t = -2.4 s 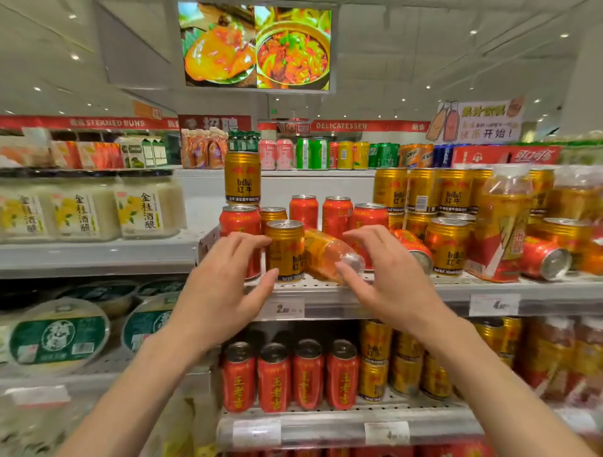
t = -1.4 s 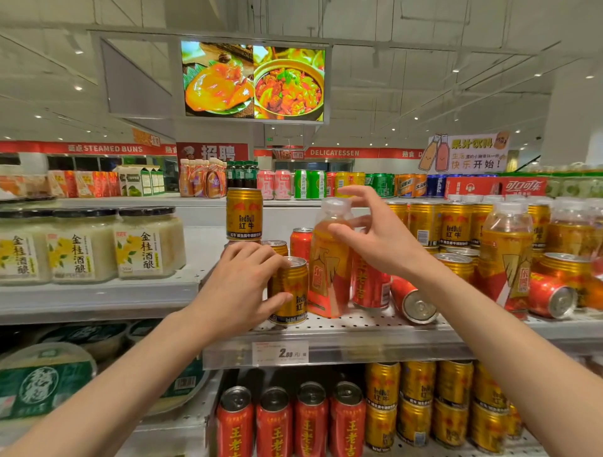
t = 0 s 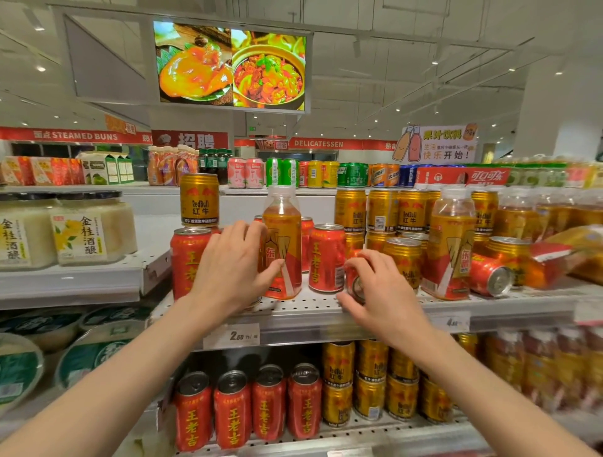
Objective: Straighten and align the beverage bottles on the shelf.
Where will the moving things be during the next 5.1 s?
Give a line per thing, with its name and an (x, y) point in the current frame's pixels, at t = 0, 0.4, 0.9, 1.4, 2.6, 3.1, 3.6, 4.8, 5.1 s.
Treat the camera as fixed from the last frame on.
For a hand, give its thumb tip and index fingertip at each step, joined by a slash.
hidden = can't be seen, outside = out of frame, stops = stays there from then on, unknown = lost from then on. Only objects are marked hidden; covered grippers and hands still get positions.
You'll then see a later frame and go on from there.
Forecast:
red herbal tea can: (358, 281) (361, 277) (362, 260) stops
red herbal tea can: (488, 275) (488, 275) (488, 275) (488, 275) (488, 275) (488, 275) (488, 275) (491, 265) (488, 257)
left hand: (284, 259)/(265, 234) (286, 266)/(263, 243) (285, 266)/(262, 245) (286, 267)/(263, 246) (296, 436)/(287, 409) (480, 416)/(467, 395) (498, 380)/(483, 359) (470, 279)/(437, 241) (472, 279)/(440, 242)
right hand: (336, 289)/(346, 258) (347, 292)/(352, 256) (347, 239)/(354, 221) (342, 252)/(354, 223) (438, 439)/(438, 422) (599, 422)/(590, 411) outside (497, 280)/(495, 247) (498, 237)/(486, 219)

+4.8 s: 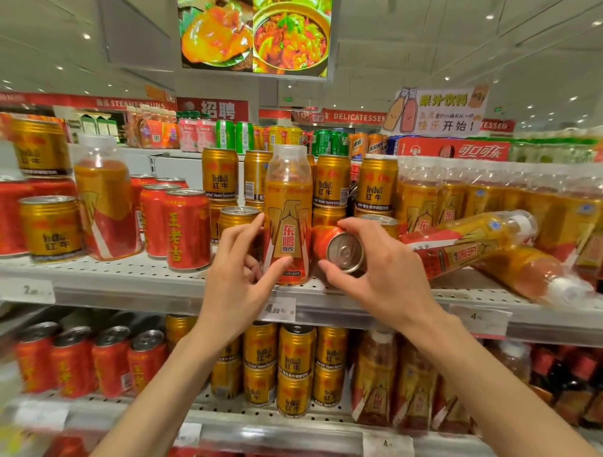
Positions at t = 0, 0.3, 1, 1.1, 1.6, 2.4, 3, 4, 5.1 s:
red herbal tea can: (337, 248) (335, 237) (328, 235) stops
amber energy drink bottle: (466, 243) (466, 243) (466, 243) (466, 243) (466, 243) (466, 243) (466, 243) (462, 224) (434, 225)
left hand: (287, 260)/(261, 211) (286, 259)/(263, 213) (285, 263)/(263, 214) (283, 263)/(262, 214) (265, 377)/(263, 345) (413, 397)/(401, 367) (448, 282)/(440, 249) (393, 243)/(398, 216) (408, 256)/(407, 216)
right hand: (319, 265)/(339, 226) (323, 210)/(337, 189) (321, 226)/(330, 184) (323, 238)/(332, 195) (398, 426)/(398, 404) (531, 410)/(521, 393) (552, 288)/(543, 270) (488, 207)/(500, 150) (466, 223)/(468, 175)

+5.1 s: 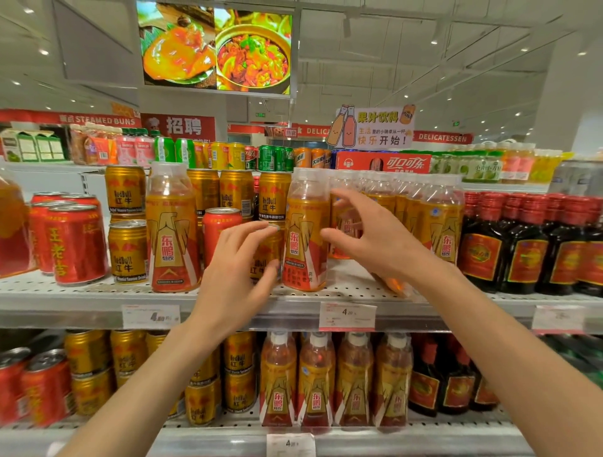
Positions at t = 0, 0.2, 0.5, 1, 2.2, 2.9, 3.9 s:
amber energy drink bottle: (306, 231) (309, 230) (309, 229) (308, 230) (308, 230) (303, 218) (303, 218)
amber energy drink bottle: (391, 279) (386, 262) (390, 266) (375, 229) (351, 232) stops
left hand: (277, 260)/(276, 224) (310, 257)/(296, 210) (319, 257)/(304, 204) (318, 261)/(304, 204) (314, 265)/(302, 208) (248, 378)/(242, 346) (131, 296)/(135, 265)
right hand: (323, 228)/(330, 186) (357, 250)/(358, 226) (386, 292)/(383, 254) (368, 217)/(387, 173) (351, 243)/(376, 201) (338, 381)/(339, 364) (216, 284)/(220, 270)

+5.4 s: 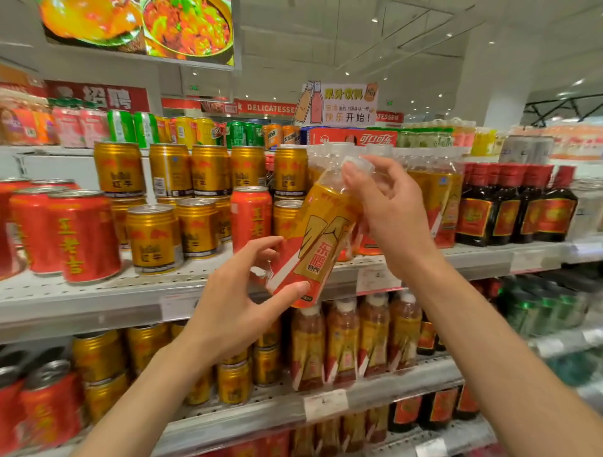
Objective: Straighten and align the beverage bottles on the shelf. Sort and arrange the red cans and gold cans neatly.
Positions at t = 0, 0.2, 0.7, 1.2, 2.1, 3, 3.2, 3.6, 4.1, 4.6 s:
amber energy drink bottle: (320, 236) (377, 226) (431, 204) (422, 205) (430, 203) (424, 202) stops
left hand: (305, 285)/(285, 236) (376, 277)/(348, 231) (386, 237)/(367, 210) (361, 235)/(342, 186) (373, 231)/(338, 182) (325, 362)/(317, 337) (283, 371)/(280, 350) (190, 367)/(192, 344) (169, 244)/(166, 215) (177, 249)/(173, 216)
right hand: (348, 160)/(356, 155) (409, 156)/(409, 150) (447, 150)/(446, 138) (415, 205)/(444, 158) (426, 208)/(456, 169) (395, 349)/(390, 340) (357, 362)/(354, 352) (288, 366)/(286, 355) (233, 208)/(243, 185) (230, 207)/(257, 197)

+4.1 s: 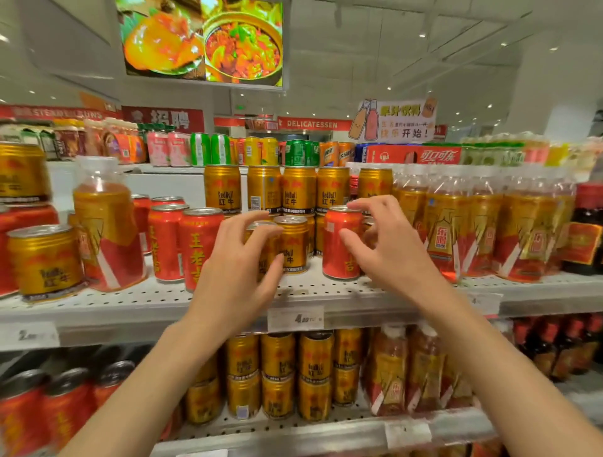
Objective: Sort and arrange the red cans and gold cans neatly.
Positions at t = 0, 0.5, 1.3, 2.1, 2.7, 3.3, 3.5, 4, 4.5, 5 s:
amber energy drink bottle: (107, 226) (107, 226) (107, 226) (107, 226) (108, 222) (123, 223) (148, 239) (190, 255) (184, 283) (214, 318)
red herbal tea can: (342, 242) (342, 243) (323, 258) (107, 264) (37, 261) (43, 270) (86, 266) (139, 252) stops
left hand: (281, 260)/(278, 233) (285, 264)/(281, 233) (318, 295)/(300, 244) (54, 313)/(49, 242) outside (2, 307)/outside (61, 298)/(29, 254) (129, 276)/(98, 237) (89, 304)/(87, 278) (150, 372)/(163, 319)
right hand: (340, 228)/(347, 206) (334, 226)/(358, 218) (344, 226)/(357, 234) (58, 228)/(110, 233) (61, 198)/(118, 166) (67, 196)/(131, 156) (97, 209)/(149, 168) (148, 223)/(195, 184) (138, 256)/(192, 219) (178, 297)/(235, 265)

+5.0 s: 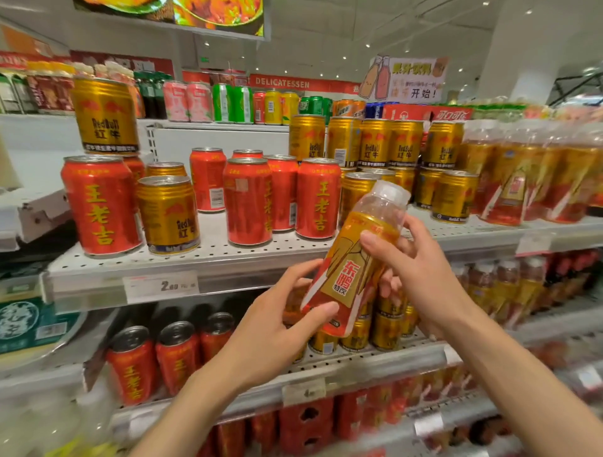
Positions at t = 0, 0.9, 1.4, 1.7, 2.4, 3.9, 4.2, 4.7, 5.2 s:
amber energy drink bottle: (356, 259) (547, 215) (528, 176) (525, 179) (533, 178) (592, 177) outside (582, 177) (585, 175)
left hand: (335, 303)/(331, 259) (544, 253)/(527, 218) (556, 205)/(503, 169) (545, 206)/(506, 173) (560, 206)/(514, 175) (586, 205)/(550, 161) (537, 198)/(501, 160) (541, 206)/(505, 164) (537, 220)/(529, 199)
right hand: (365, 235)/(377, 209) (575, 197)/(555, 177) (539, 154)/(530, 129) (539, 162)/(528, 129) (569, 182)/(583, 176) (600, 170)/(575, 160) outside/(600, 158) (577, 179)/(585, 157) outside/(601, 213)

